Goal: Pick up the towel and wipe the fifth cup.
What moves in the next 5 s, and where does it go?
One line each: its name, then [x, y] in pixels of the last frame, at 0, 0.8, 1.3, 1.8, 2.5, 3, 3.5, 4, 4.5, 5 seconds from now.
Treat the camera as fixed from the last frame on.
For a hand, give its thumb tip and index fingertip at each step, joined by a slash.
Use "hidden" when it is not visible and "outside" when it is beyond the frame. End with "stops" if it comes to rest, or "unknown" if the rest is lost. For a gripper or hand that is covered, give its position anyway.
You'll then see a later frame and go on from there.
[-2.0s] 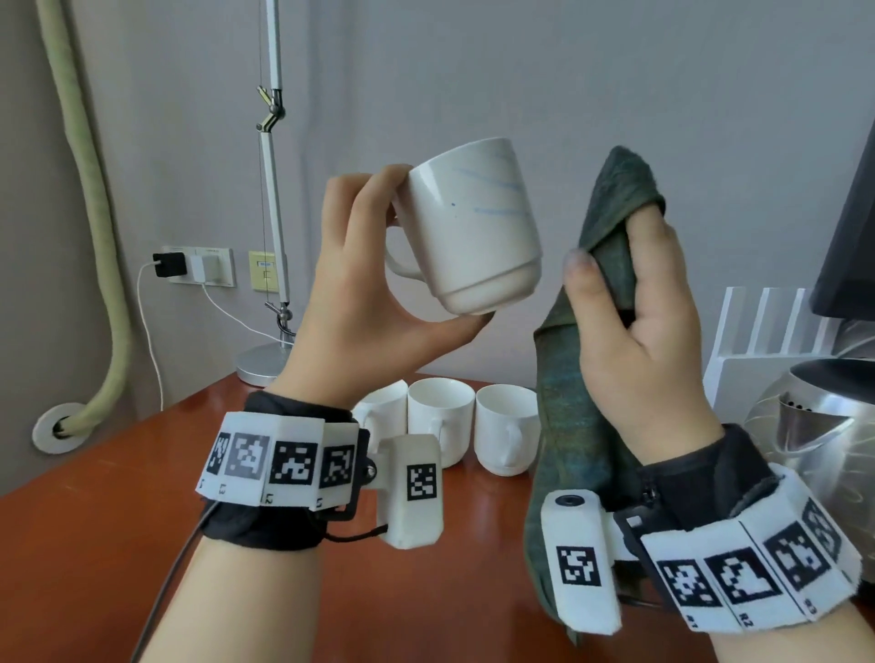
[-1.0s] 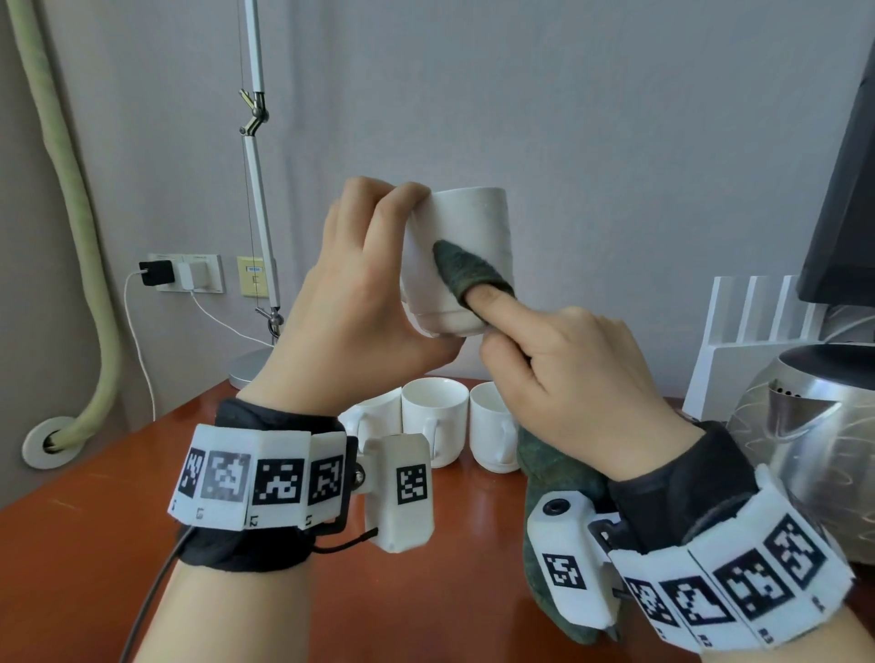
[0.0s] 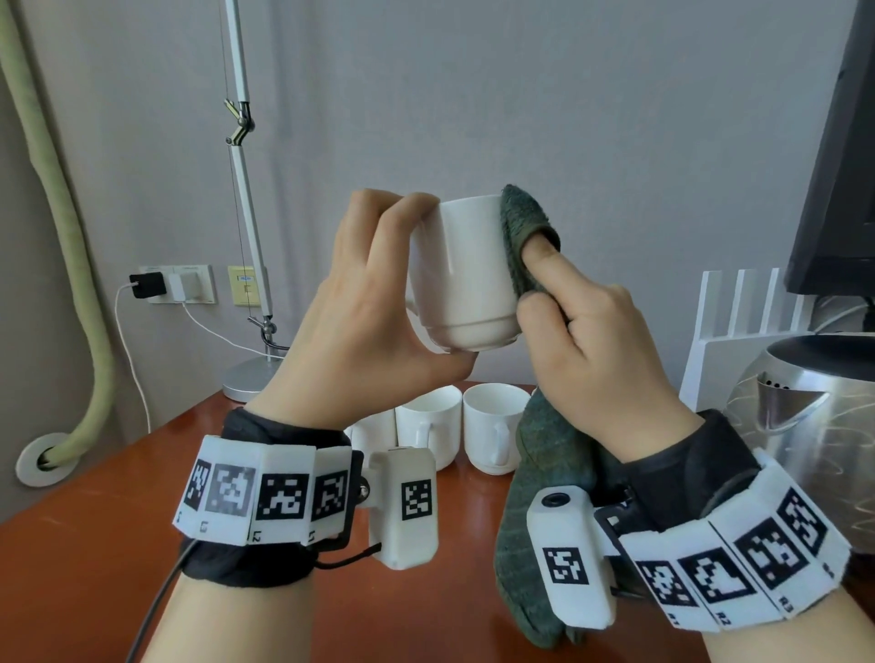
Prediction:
white ceramic mug: [465, 272] [444, 237] [435, 233] [444, 231] [481, 238] [484, 237] [452, 241] [440, 243] [449, 261] [467, 283]
dark green towel: [552, 435] [557, 434] [556, 434] [569, 414] [537, 427] [537, 427] [554, 414] [563, 450] [560, 444] [586, 441]
left hand: [470, 340]/[433, 215] [452, 317]/[389, 199] [445, 312]/[375, 196] [463, 311]/[384, 199] [491, 327]/[419, 204] [507, 326]/[423, 188] [471, 319]/[389, 213] [461, 320]/[378, 219] [478, 331]/[401, 229] [488, 347]/[423, 239]
right hand: [543, 287]/[495, 235] [548, 300]/[492, 284] [546, 305]/[492, 292] [591, 286]/[545, 265] [508, 265]/[503, 261] [500, 274]/[500, 258] [549, 232]/[509, 239] [512, 313]/[456, 282] [527, 312]/[474, 298] [550, 309]/[494, 299]

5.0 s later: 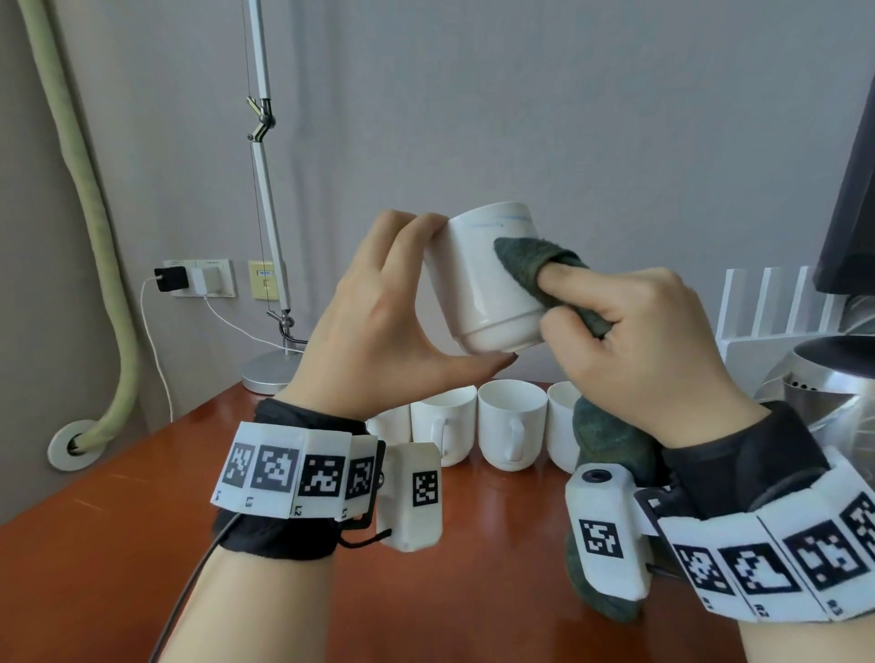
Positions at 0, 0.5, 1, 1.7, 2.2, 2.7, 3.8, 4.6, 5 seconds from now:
white ceramic mug: [485, 278] [494, 286] [522, 310] [512, 301] [492, 279] [501, 271] [524, 255] [437, 213] [438, 222]
dark green towel: [604, 437] [608, 439] [621, 436] [609, 430] [612, 424] [580, 422] [575, 421] [576, 431] [580, 433]
left hand: [506, 342]/[442, 234] [513, 351]/[450, 241] [538, 370]/[488, 253] [534, 366]/[474, 244] [509, 349]/[447, 235] [513, 348]/[449, 231] [551, 318]/[466, 212] [474, 290]/[385, 178] [476, 298]/[393, 180]
right hand: [569, 304]/[513, 294] [574, 307]/[554, 322] [579, 309]/[538, 302] [580, 299]/[544, 272] [604, 290]/[565, 305] [569, 261]/[534, 289] [498, 294]/[560, 239] [549, 294]/[492, 249] [559, 299]/[498, 253]

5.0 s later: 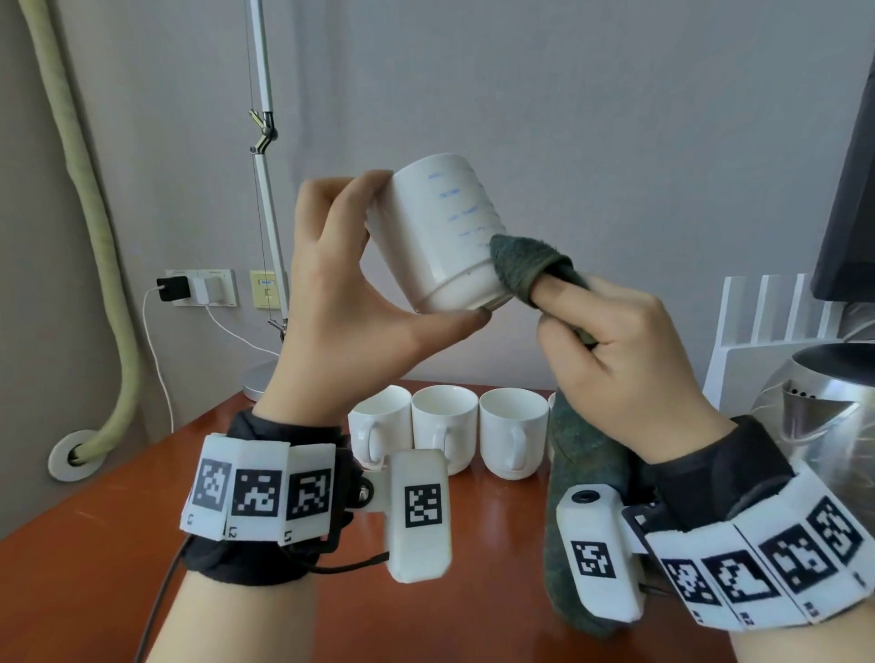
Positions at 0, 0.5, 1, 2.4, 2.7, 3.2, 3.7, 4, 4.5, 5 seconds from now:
white ceramic mug: [440, 235] [447, 241] [452, 233] [471, 255] [475, 256] [465, 239] [482, 278] [480, 290] [477, 289] [495, 278]
left hand: [478, 310]/[395, 194] [486, 310]/[406, 197] [492, 308]/[412, 197] [494, 312]/[431, 202] [481, 314]/[429, 213] [450, 257]/[458, 244] [452, 282]/[452, 266] [465, 283]/[459, 258] [456, 278]/[455, 265] [491, 282]/[502, 284]
right hand: [559, 311]/[500, 265] [543, 320]/[485, 307] [540, 320]/[480, 289] [562, 326]/[587, 352] [578, 341]/[613, 347] [557, 347]/[568, 348] [570, 338]/[550, 327] [561, 351]/[536, 352] [553, 345]/[527, 336] [556, 333]/[537, 327]

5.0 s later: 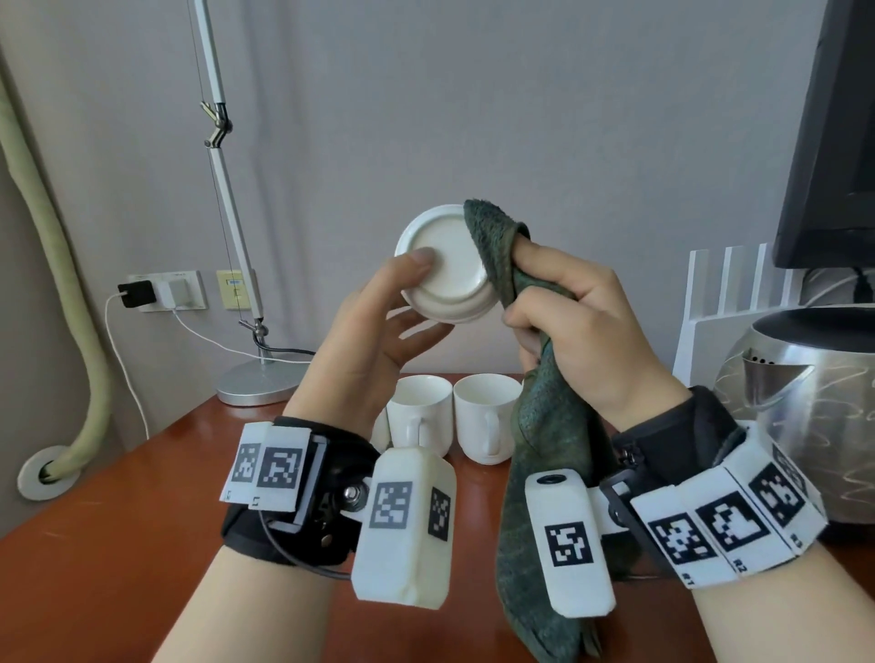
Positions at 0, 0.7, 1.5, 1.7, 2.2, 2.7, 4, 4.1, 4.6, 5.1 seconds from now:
white ceramic mug: [450, 262] [422, 233] [422, 233] [407, 228] [414, 254] [410, 262] [409, 268] [423, 271] [421, 273] [434, 279]
dark green towel: [551, 418] [565, 408] [545, 412] [544, 419] [549, 426] [548, 429] [536, 434] [535, 432] [532, 433] [545, 431]
left hand: [445, 267]/[458, 268] [448, 310]/[375, 190] [442, 315]/[370, 192] [438, 305]/[353, 180] [452, 331]/[389, 194] [443, 343]/[388, 200] [442, 344]/[389, 199] [455, 348]/[403, 201] [444, 356]/[401, 209] [467, 354]/[418, 214]
right hand: [512, 315]/[494, 310] [544, 303]/[506, 287] [525, 299]/[465, 264] [521, 316]/[474, 313] [521, 322]/[467, 328] [510, 329]/[462, 338] [485, 325]/[517, 358] [491, 315]/[515, 351] [488, 315]/[526, 348] [502, 308]/[523, 343]

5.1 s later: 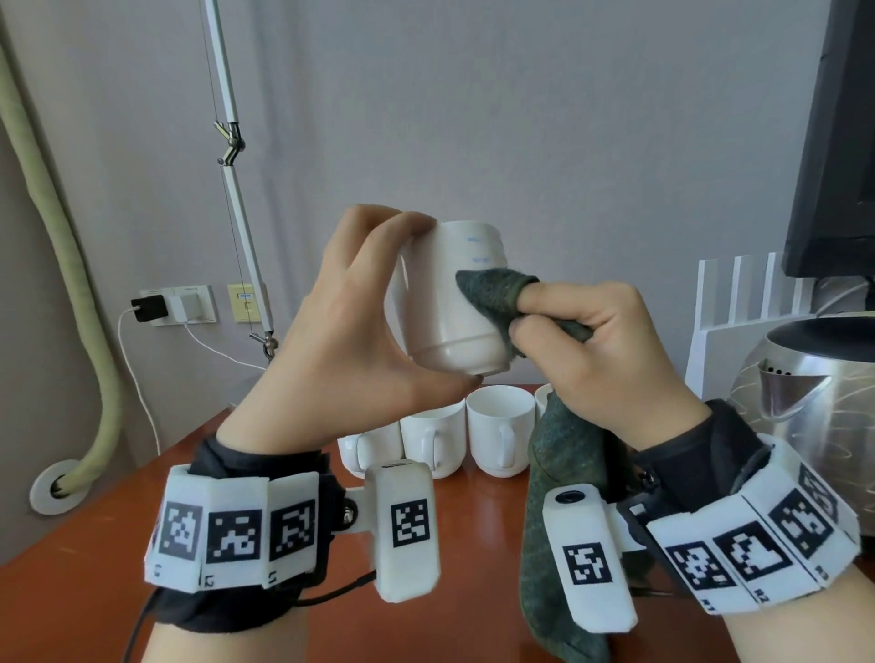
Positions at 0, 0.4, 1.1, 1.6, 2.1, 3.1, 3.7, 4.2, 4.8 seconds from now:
white ceramic mug: [454, 297] [460, 301] [483, 310] [470, 308] [439, 280] [486, 300] [464, 291] [431, 330] [466, 417]
dark green towel: [566, 446] [568, 445] [593, 430] [587, 433] [588, 431] [573, 411] [593, 413] [558, 496] [606, 611]
left hand: [488, 371]/[436, 233] [498, 373]/[444, 235] [504, 382]/[468, 240] [498, 380]/[456, 239] [464, 357]/[402, 210] [475, 383]/[442, 239] [477, 361]/[422, 249] [475, 385]/[392, 307] [506, 482]/[435, 380]
right hand: [520, 324]/[541, 358] [517, 330]/[540, 363] [546, 290]/[564, 325] [535, 300]/[554, 334] [576, 293]/[543, 289] [576, 247]/[560, 221] [600, 251]/[596, 279] [498, 360]/[482, 361] [526, 474]/[550, 529]

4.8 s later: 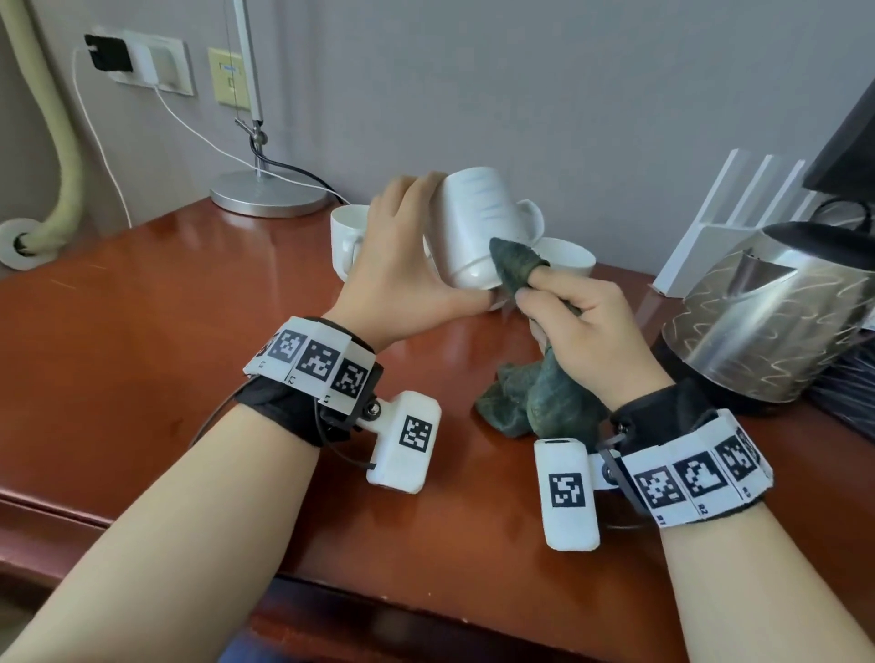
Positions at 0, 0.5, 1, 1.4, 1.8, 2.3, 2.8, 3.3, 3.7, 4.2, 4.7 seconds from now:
white ceramic mug: [476, 228] [480, 251] [482, 245] [482, 238] [491, 239] [498, 247] [494, 246] [505, 272] [507, 289] [510, 290] [510, 274]
dark green towel: [554, 390] [555, 398] [561, 393] [554, 393] [559, 391] [565, 389] [566, 393] [561, 399] [570, 400] [569, 404] [588, 391]
left hand: [499, 288]/[451, 190] [509, 305]/[462, 207] [505, 300]/[463, 197] [513, 301]/[469, 188] [511, 303]/[472, 187] [507, 314]/[485, 191] [504, 313]/[482, 190] [498, 337]/[504, 208] [500, 350]/[511, 225] [499, 353]/[513, 230] [500, 344]/[508, 214]
right hand: [518, 287]/[531, 324] [523, 289]/[529, 325] [545, 283]/[570, 316] [535, 289]/[553, 326] [551, 281]/[550, 315] [570, 280]/[556, 309] [557, 289]/[554, 327] [545, 306]/[538, 343] [555, 295]/[535, 315] [547, 312]/[561, 348] [569, 298]/[578, 331]

